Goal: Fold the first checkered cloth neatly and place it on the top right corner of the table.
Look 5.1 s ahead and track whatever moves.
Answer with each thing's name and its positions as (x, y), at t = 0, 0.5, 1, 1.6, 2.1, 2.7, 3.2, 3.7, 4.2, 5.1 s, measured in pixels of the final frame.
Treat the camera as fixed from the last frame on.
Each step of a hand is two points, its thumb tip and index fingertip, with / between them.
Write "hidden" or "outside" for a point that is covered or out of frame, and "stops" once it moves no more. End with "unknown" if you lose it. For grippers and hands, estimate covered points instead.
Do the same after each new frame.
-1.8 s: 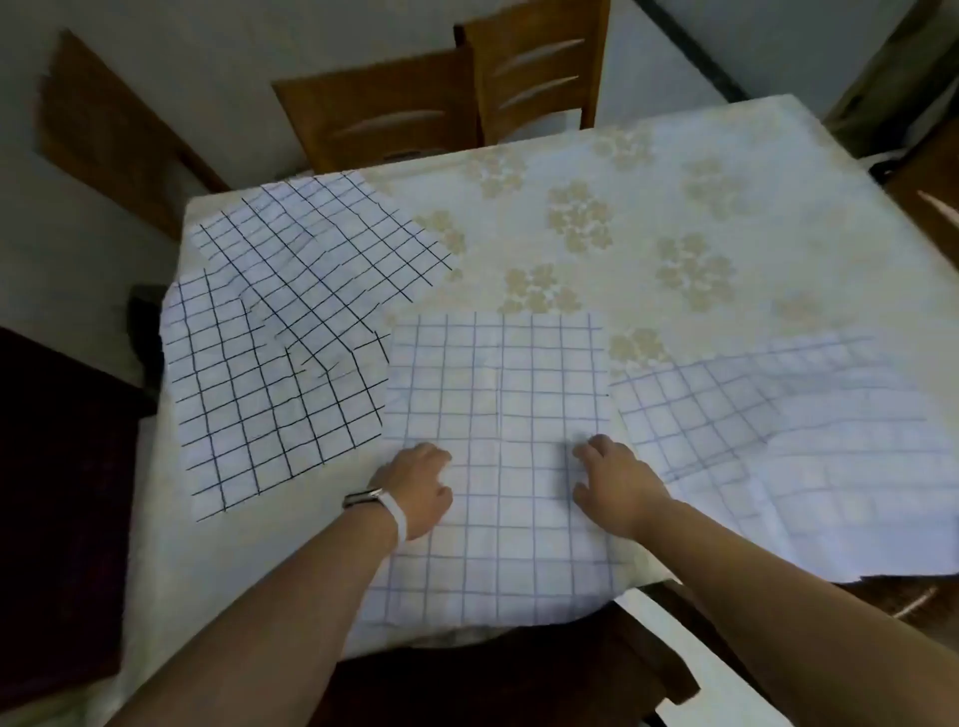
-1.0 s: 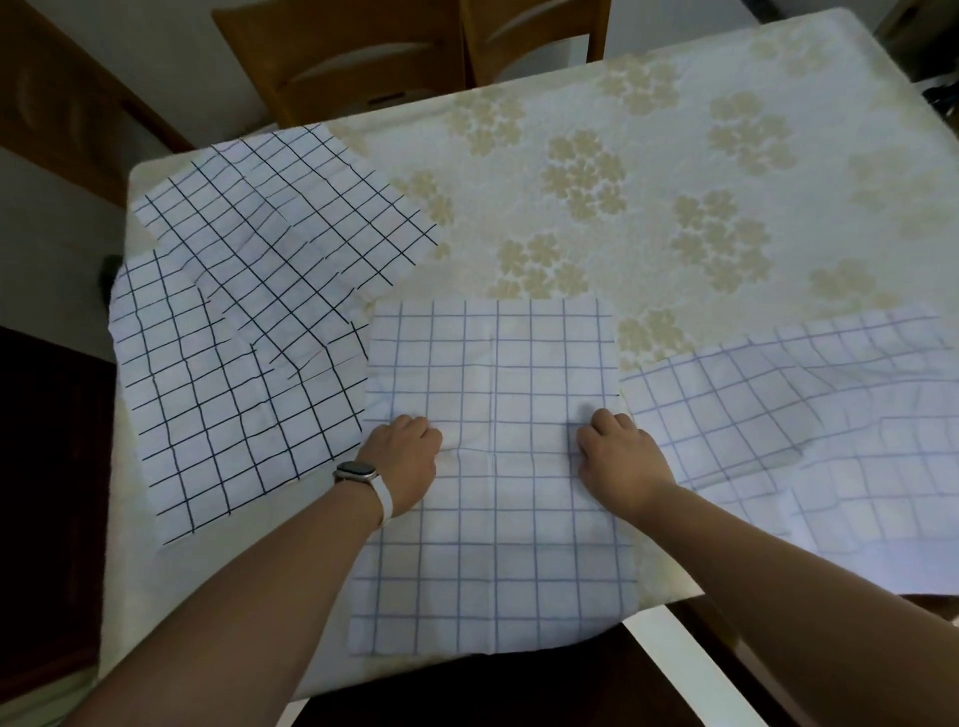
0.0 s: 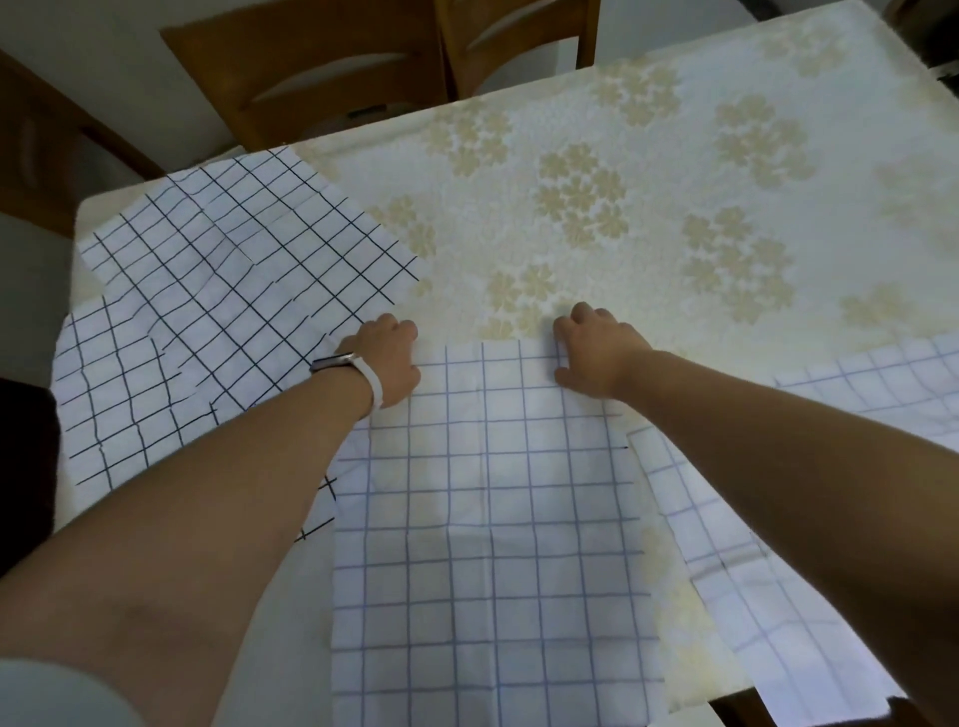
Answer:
white cloth with black grid: (489, 531) (487, 529) (495, 566) (491, 658) (490, 632) (493, 646) (496, 656) (498, 663) (487, 582) (482, 582)
left hand: (413, 362)/(409, 334) (412, 368)/(398, 369) (384, 382)/(383, 388) (353, 589)/(354, 585) outside outside (385, 548)/(400, 522) (388, 543)/(380, 558) (358, 486)/(359, 485) (478, 624)/(477, 600)
right hand: (555, 366)/(561, 330) (543, 369)/(553, 345) (584, 371)/(575, 370) (636, 560)/(641, 556) outside/(601, 706) outside (591, 557)/(583, 522) (588, 540)/(589, 536) (580, 462)/(577, 452) (543, 594)/(535, 567)

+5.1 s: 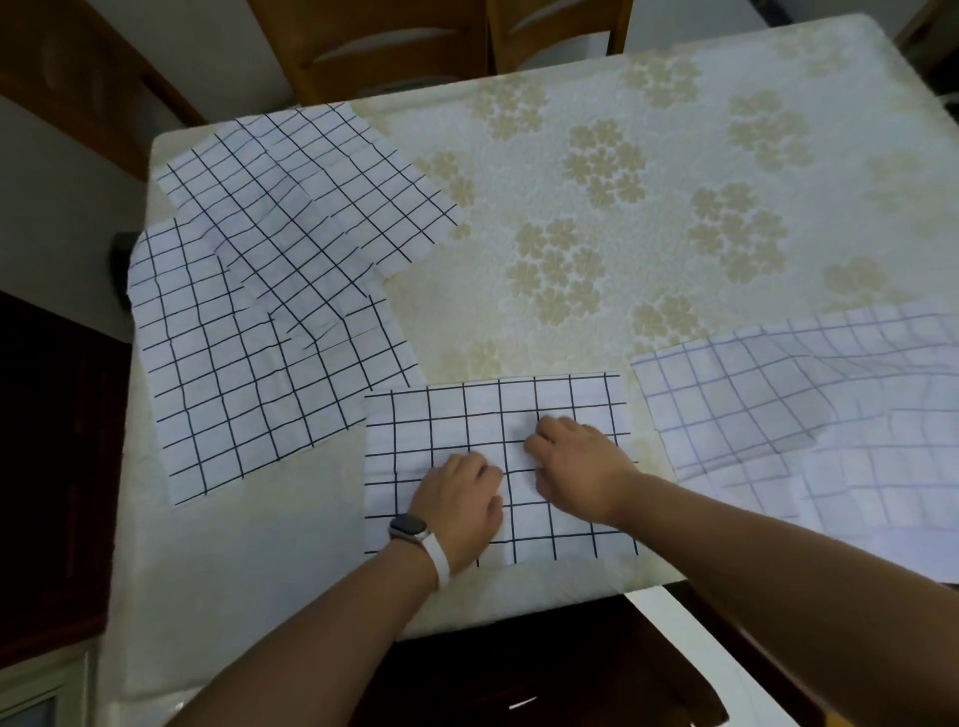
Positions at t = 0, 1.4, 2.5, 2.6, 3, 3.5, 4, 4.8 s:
white cloth with black grid: (501, 468) (505, 474) (498, 509) stops
left hand: (496, 497)/(495, 483) (429, 392)/(425, 396) (401, 567)/(403, 567) (406, 566)/(407, 565) (429, 578)/(424, 555) (491, 537)/(498, 476) (449, 551)/(440, 482) (358, 569)/(352, 547)
right hand: (551, 482)/(546, 460) (571, 387)/(566, 384) (597, 541)/(583, 517) (594, 544)/(576, 519) (577, 566)/(569, 519) (538, 550)/(532, 500) (580, 539)/(584, 493) (387, 526)/(360, 491)

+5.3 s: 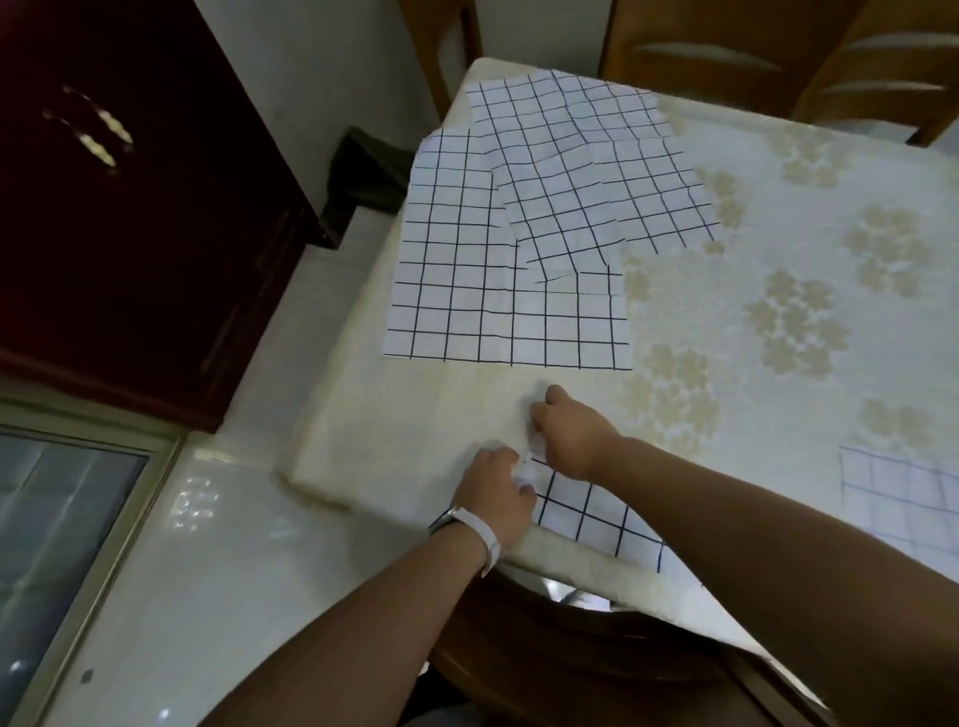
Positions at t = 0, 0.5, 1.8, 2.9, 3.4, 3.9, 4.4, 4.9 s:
white cloth with black grid: (637, 528) (651, 523) (624, 472) (612, 487) (612, 487) (612, 487) (625, 488) (621, 452)
left hand: (530, 480)/(518, 456) (525, 472)/(520, 489) (629, 521)/(626, 525) (621, 522)/(589, 473) (614, 518)/(572, 442) (577, 453)/(564, 426) (605, 442)/(596, 447) (588, 405)/(586, 398)
right hand: (548, 444)/(545, 429) (578, 426)/(571, 423) (698, 497)/(691, 480) (661, 501)/(646, 473) (612, 492)/(587, 421) (633, 497)/(632, 446) (636, 496)/(659, 439) (668, 487)/(670, 485)

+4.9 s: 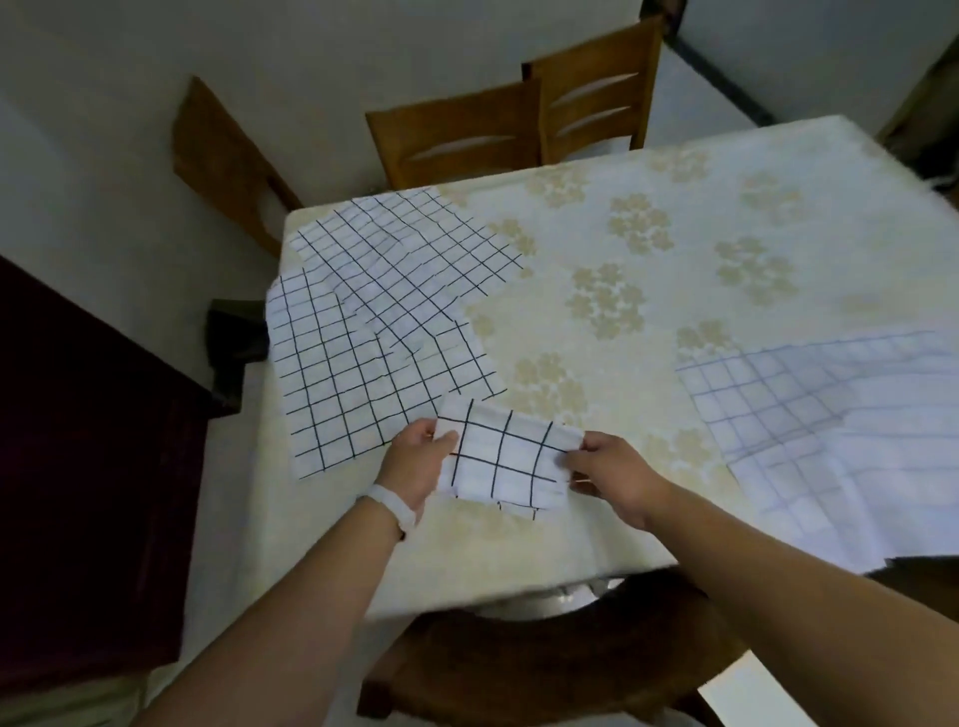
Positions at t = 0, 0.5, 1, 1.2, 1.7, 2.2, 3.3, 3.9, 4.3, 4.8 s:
white cloth with black grid: (505, 456) (588, 497) (840, 589) outside outside outside outside outside outside outside
left hand: (461, 433)/(461, 428) (531, 473)/(538, 466) (752, 534)/(767, 518) (955, 611)/outside outside outside outside outside outside outside
right hand: (555, 464)/(557, 462) (639, 511)/(626, 488) (920, 638)/(903, 603) outside outside outside outside outside outside outside

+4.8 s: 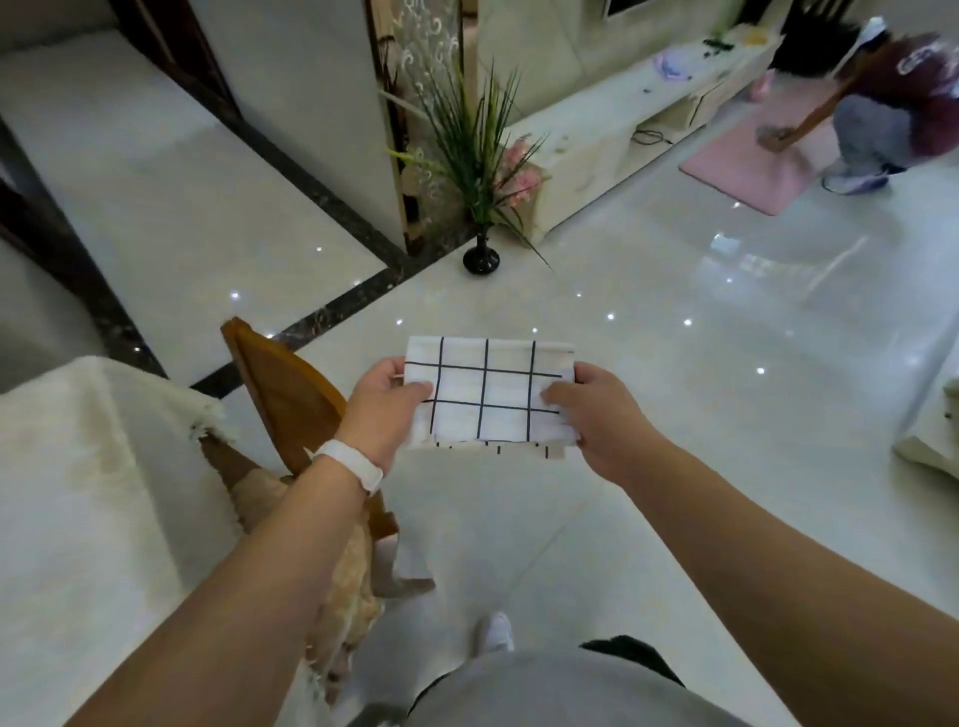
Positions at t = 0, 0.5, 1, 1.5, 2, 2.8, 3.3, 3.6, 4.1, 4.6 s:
white cloth with black grid: (489, 394) (410, 313) (394, 214) (323, 184) (203, 167) (42, 215) (3, 248) (0, 306) outside (13, 428)
left hand: (429, 387)/(430, 365) (358, 317)/(356, 301) (353, 232)/(351, 220) (284, 198)/(279, 188) (166, 190)/(159, 178) (32, 248)/(22, 249) (6, 274)/outside (12, 332)/outside outside (14, 465)/(9, 472)
right hand: (544, 399)/(537, 388) (461, 301)/(454, 292) (434, 193)/(424, 185) (359, 168)/(352, 160) (233, 142)/(224, 144) (48, 179)/(30, 175) outside outside outside outside

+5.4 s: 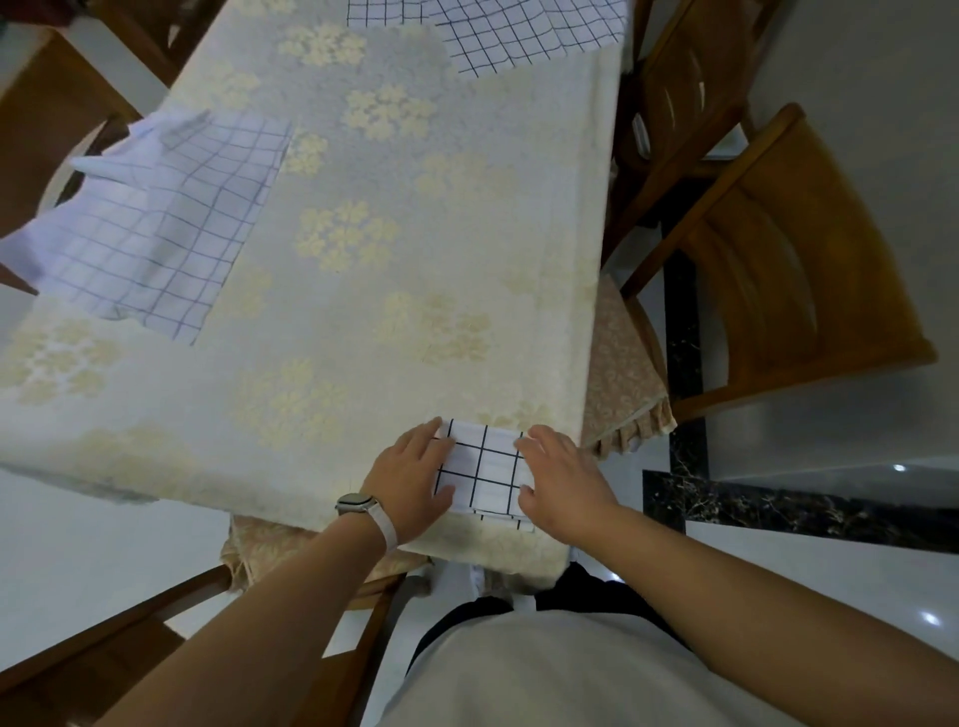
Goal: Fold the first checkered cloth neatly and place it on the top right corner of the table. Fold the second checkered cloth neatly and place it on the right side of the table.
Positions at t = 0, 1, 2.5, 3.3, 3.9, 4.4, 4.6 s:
left hand: (455, 484)/(451, 434) (452, 503)/(435, 465) outside outside outside outside outside
right hand: (523, 482)/(516, 435) (518, 498)/(501, 451) outside outside outside outside outside

